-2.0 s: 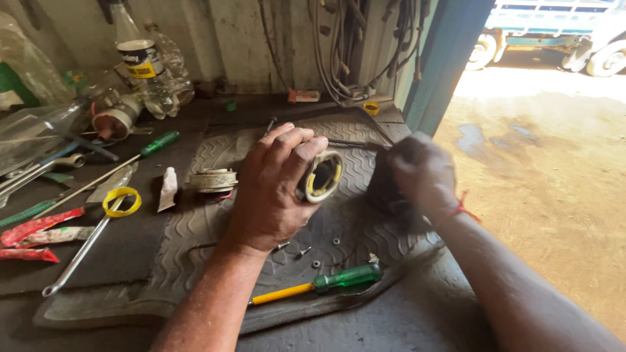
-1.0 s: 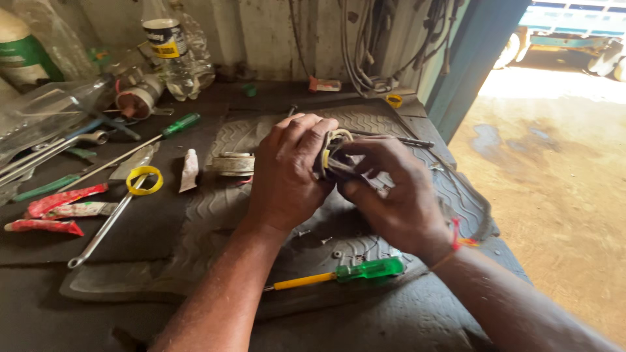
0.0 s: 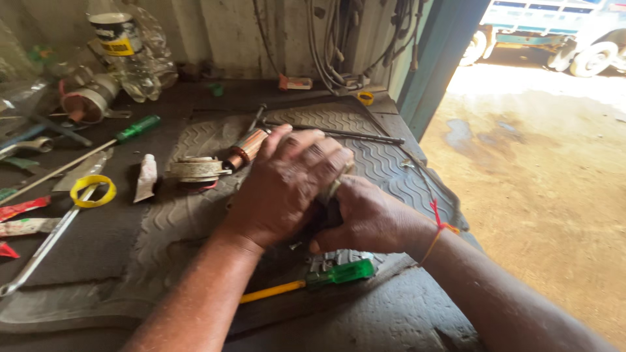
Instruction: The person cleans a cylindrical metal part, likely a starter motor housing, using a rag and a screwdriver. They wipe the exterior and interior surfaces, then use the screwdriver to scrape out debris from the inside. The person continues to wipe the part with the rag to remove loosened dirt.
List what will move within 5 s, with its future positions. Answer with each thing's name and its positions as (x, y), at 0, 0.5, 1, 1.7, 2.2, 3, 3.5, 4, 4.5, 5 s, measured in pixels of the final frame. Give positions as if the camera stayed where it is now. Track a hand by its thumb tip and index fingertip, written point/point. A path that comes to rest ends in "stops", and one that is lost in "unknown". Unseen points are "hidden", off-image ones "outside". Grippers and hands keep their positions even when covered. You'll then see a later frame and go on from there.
cylindrical metal motor housing: (333, 184) (343, 191) (332, 168) (336, 145) (315, 166) (316, 161) (317, 169) (322, 169) (289, 154) (301, 163)
dark dirty rag: (323, 217) (332, 221) (336, 241) (333, 236) (315, 232) (319, 237) (315, 236) (320, 244) (305, 265) (310, 263)
left hand: (325, 179)/(348, 151) (335, 182)/(361, 156) (326, 164)/(345, 133) (298, 155)/(287, 79) (304, 126)/(290, 112) (300, 133)/(285, 112) (313, 140)/(304, 126) (309, 117)/(302, 130) (267, 105)/(271, 115) (290, 117)/(282, 127)
right hand: (316, 249)/(313, 215) (322, 258)/(322, 232) (338, 233)/(302, 171) (325, 208)/(350, 211) (305, 235)/(288, 183) (307, 253)/(284, 194) (304, 247)/(290, 182) (328, 232)/(329, 217) (310, 258)/(291, 181) (301, 265)/(279, 178)

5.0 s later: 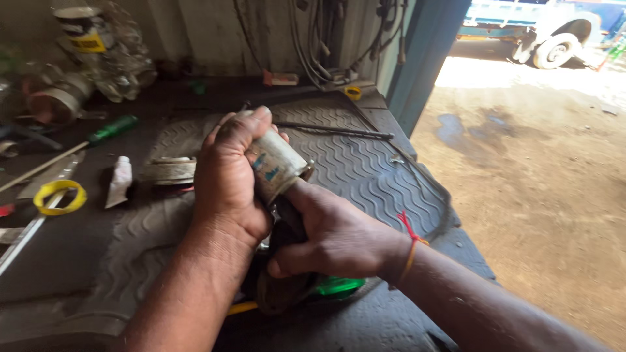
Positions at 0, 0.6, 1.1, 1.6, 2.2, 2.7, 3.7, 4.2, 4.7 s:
cylindrical metal motor housing: (274, 162) (279, 160) (295, 150) (248, 147) (209, 143) (237, 156) (238, 152) (243, 156) (252, 159)
dark dirty rag: (284, 269) (282, 245) (294, 265) (292, 271) (308, 192) (325, 201) (254, 201) (257, 209) (268, 219)
left hand: (260, 114)/(252, 125) (262, 119)/(238, 103) (260, 102)/(285, 118) (210, 89)/(231, 105) (142, 89)/(177, 105) (177, 110)/(207, 115) (175, 121)/(210, 127) (182, 121)/(218, 126) (194, 127)/(231, 130)
right hand: (274, 272)/(251, 179) (266, 264)/(248, 214) (309, 221)/(291, 166) (303, 241)/(263, 176) (326, 157)/(323, 138) (335, 147)/(340, 137) (259, 217)/(258, 186) (265, 203)/(257, 186) (278, 187)/(261, 169)

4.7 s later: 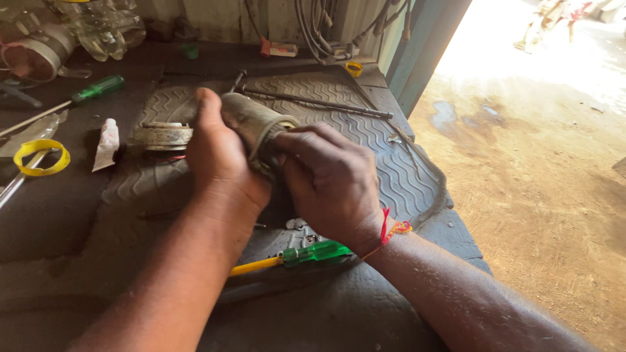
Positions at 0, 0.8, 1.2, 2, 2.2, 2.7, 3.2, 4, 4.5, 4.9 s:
cylindrical metal motor housing: (256, 127) (258, 125) (286, 146) (281, 143) (262, 133) (233, 124) (291, 160) (276, 147) (268, 159) (280, 152)
dark dirty rag: (277, 186) (277, 196) (288, 205) (283, 201) (272, 202) (346, 144) (392, 132) stops
left hand: (197, 88)/(235, 96) (208, 77)/(239, 90) (276, 92)/(255, 94) (259, 95)/(248, 100) (236, 79)/(239, 98) (177, 67)/(203, 77) (259, 93)/(284, 99) (263, 137)/(258, 109) (254, 139)/(254, 97) (259, 115)/(279, 112)
right hand: (287, 155)/(271, 135) (284, 219)/(267, 153) (276, 224)/(260, 148) (278, 214)/(274, 185) (274, 210)/(259, 175) (373, 113)/(381, 73) (284, 188)/(279, 113) (266, 195)/(278, 113) (258, 196)/(275, 124) (257, 203)/(282, 119)

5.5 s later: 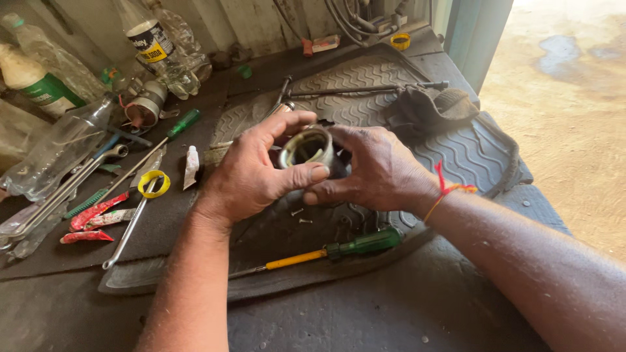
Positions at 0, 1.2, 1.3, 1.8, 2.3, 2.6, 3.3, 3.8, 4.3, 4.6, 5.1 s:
cylindrical metal motor housing: (308, 154) (319, 171) (320, 171) (320, 175) (323, 175) (323, 173) (321, 176) (320, 173) (320, 171) (327, 175) (323, 175)
yellow-sleeved screwdriver shaft: (295, 259) (399, 94) (421, 105) (396, 113) (388, 107) (377, 114) (368, 130) (363, 130) (353, 136) (362, 143) (375, 129)
green screwdriver handle: (364, 243) (469, 72) (508, 42) (377, 45) (446, 30) (428, 36) (411, 45) (403, 46) (385, 69) (417, 70) (435, 55)
left hand: (325, 175)/(316, 122) (317, 162)/(314, 124) (312, 161)/(314, 124) (321, 172)/(324, 129) (324, 172)/(322, 126) (321, 172)/(320, 126) (318, 173)/(319, 128) (316, 168)/(316, 124) (321, 167)/(318, 123) stops
right hand: (315, 199)/(319, 143) (498, 74)/(490, 54) (518, 50)/(511, 31) (391, 147)/(397, 143) (360, 122)/(361, 120) (353, 137)/(354, 135) (346, 156)/(349, 151) (338, 160)/(348, 150) (336, 165)/(344, 154) (336, 164)/(343, 157) (347, 150)/(354, 149)

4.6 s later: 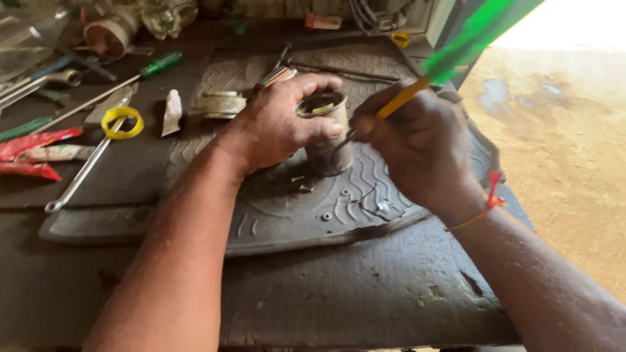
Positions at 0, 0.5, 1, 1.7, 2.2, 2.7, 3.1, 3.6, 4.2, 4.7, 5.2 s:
cylindrical metal motor housing: (328, 137) (323, 137) (319, 142) (307, 149) (307, 147) (313, 148) (313, 152) (309, 146) stops
yellow-sleeved screwdriver shaft: (401, 99) (413, 89) (424, 90) (396, 103) (377, 82) (353, 131) (369, 129) (361, 114) (338, 91) (392, 80) (412, 88)
green screwdriver handle: (474, 34) (493, 25) (542, 35) (461, 33) (384, 3) (352, 55) (326, 98) (312, 82) (284, 32) (122, 24) (168, 51)
left hand: (336, 128)/(334, 83) (331, 129)/(331, 85) (344, 131)/(336, 94) (325, 118)/(326, 109) (330, 110)/(327, 91) (351, 108)/(336, 83) (360, 117)/(337, 92) (343, 96)/(335, 85) (295, 32)/(309, 43) (128, 1)/(143, 21) (179, 68)/(168, 76)
right hand: (357, 121)/(363, 116) (369, 109)/(373, 111) (382, 99)/(385, 107) (360, 119)/(361, 124) (359, 104)/(364, 122) (361, 140)/(371, 130) (371, 128)/(376, 124) (368, 122)/(370, 112) (353, 106)/(354, 109) (401, 94)/(395, 81) (425, 91)/(405, 78)

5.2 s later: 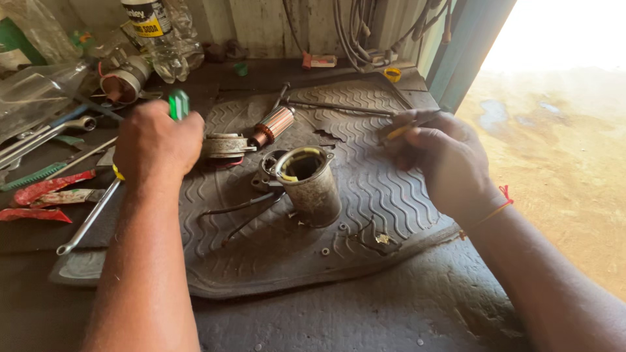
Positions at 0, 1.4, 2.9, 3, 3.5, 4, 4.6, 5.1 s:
yellow-sleeved screwdriver shaft: (403, 129) (394, 132) (392, 126) (388, 132) (384, 134) (391, 133) (387, 128) (393, 125)
green screwdriver handle: (178, 105) (187, 159) stops
left hand: (188, 119)/(178, 127) (315, 125)/(323, 147) (309, 129)/(323, 146) (308, 126)/(323, 143) (308, 129)/(322, 144) (309, 131)/(322, 144) (317, 127)/(320, 133) (315, 127)/(319, 136)
right hand: (415, 131)/(397, 119) (348, 148)/(349, 150) (348, 149)/(350, 153) (344, 152)/(343, 157) (342, 156)/(343, 162) (342, 152)/(343, 155) (340, 147)/(343, 155) (343, 142)/(344, 148)

